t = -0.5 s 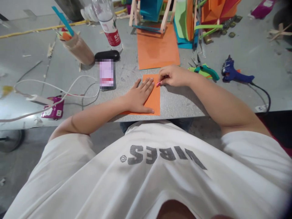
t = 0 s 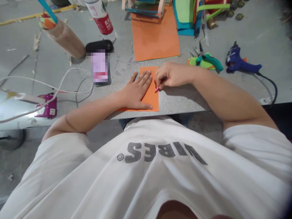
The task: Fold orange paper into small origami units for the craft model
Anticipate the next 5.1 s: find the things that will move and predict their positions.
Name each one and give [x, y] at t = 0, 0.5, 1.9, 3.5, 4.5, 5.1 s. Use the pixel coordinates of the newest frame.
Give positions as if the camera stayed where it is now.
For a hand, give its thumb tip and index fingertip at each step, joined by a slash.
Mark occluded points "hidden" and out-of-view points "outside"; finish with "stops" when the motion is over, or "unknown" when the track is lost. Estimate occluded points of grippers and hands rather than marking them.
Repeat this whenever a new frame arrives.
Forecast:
orange paper sheet: [144, 96] [145, 96] [148, 96] [149, 103] [154, 89] [152, 96]
pink craft knife: [158, 89] [157, 105] hidden hidden hidden [171, 63]
left hand: [154, 110]/[154, 77] [154, 110]/[155, 77] [153, 113]/[144, 99] [133, 106]/[152, 88] [148, 92]/[150, 84] [148, 99]/[152, 93]
right hand: [150, 78]/[159, 81] [159, 100]/[158, 101] [159, 71]/[154, 59] [165, 75]/[164, 76] [157, 75]/[154, 65] [159, 73]/[162, 77]

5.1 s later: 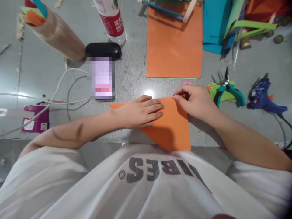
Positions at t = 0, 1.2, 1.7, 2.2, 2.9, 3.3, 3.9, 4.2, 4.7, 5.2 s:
orange paper sheet: [160, 120] [157, 117] [156, 117] [157, 116] [157, 115] [157, 115] [157, 110] [157, 111] [148, 107] [143, 102]
left hand: [155, 123]/[161, 116] [153, 121]/[160, 102] [151, 122]/[159, 101] [151, 121]/[159, 102] [154, 121]/[159, 102] [153, 119]/[159, 109] [152, 116]/[157, 109] [152, 116]/[157, 110] [152, 117]/[157, 109] [154, 122]/[158, 112]
right hand: [173, 96]/[174, 100] [172, 93]/[172, 95] [171, 92]/[172, 95] [176, 94]/[179, 91] [177, 98]/[175, 86] [172, 101]/[175, 103] [171, 99]/[176, 101] [169, 98]/[174, 101] [174, 99]/[176, 101] [172, 101]/[171, 99]

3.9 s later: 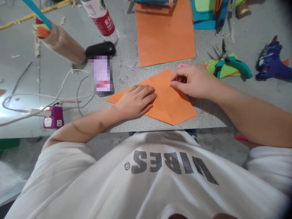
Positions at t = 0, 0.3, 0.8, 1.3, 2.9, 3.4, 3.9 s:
orange paper sheet: [155, 98] [155, 99] [145, 96] [140, 92] stops
orange paper offcut strip: hidden hidden [174, 98] [176, 95] [182, 90] [180, 92] [180, 92]
left hand: [151, 104]/[155, 98] [151, 104]/[155, 98] [151, 104]/[155, 97] [153, 110]/[156, 100] [159, 111]/[163, 113] [159, 112]/[167, 112] [156, 112]/[169, 116]
right hand: [167, 84]/[172, 86] [166, 84]/[172, 87] [171, 85]/[173, 87] [168, 86]/[168, 85] [176, 96]/[188, 86] [183, 104]/[182, 99] [171, 89]/[180, 87]

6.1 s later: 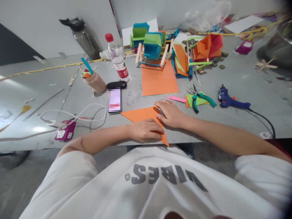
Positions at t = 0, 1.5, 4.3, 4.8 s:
orange paper sheet: [146, 118] [155, 109] [147, 112] [150, 107]
left hand: [156, 137]/[161, 140] [139, 109]/[138, 107] [144, 105]/[142, 101] [156, 129]/[144, 96]
right hand: [157, 115]/[152, 107] [162, 105]/[168, 93] unknown

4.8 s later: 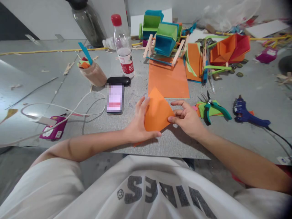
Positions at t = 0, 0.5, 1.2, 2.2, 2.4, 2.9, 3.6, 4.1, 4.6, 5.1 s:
orange paper sheet: [156, 113] [167, 110] [162, 103] [170, 104] [170, 107] [162, 106] [170, 112] [167, 94] [164, 97] [164, 101]
left hand: [161, 140]/[150, 99] [156, 126]/[149, 99] [152, 110]/[148, 105] [142, 106]/[145, 105] [147, 116]/[150, 101] [148, 109]/[145, 100] [149, 116]/[149, 106] [145, 104]/[146, 107] [143, 101]/[141, 105] [146, 104]/[140, 106]
right hand: [163, 119]/[171, 106] [166, 124]/[175, 104] [177, 103]/[177, 100] [182, 99]/[183, 97] [181, 102]/[181, 100] [187, 98]/[186, 86] [185, 109]/[182, 104] [182, 103]/[182, 106] [175, 104]/[180, 102] [181, 98]/[185, 102]

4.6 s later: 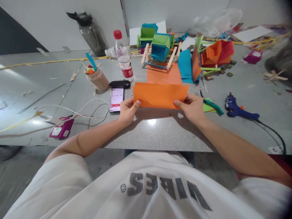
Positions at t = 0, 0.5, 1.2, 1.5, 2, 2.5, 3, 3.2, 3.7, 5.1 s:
orange paper sheet: [160, 96] [160, 99] [160, 103] [161, 106] [160, 127] [159, 129] [158, 129] [158, 130] [157, 132] [147, 118]
left hand: [141, 99]/[141, 105] [145, 102]/[139, 106] [144, 105]/[134, 91] [142, 104]/[138, 101] [154, 130]/[150, 128] [157, 126]/[150, 128] [156, 125]/[149, 128] [157, 124]/[149, 128] [157, 125]/[149, 128] [148, 105]/[146, 112]
right hand: [170, 101]/[175, 100] [175, 96]/[180, 100] [177, 94]/[182, 99] [174, 97]/[178, 98] [164, 113]/[170, 112] [163, 113]/[168, 115] [162, 113]/[168, 114] [162, 114]/[167, 115] [162, 115]/[166, 115] [156, 97]/[163, 104]

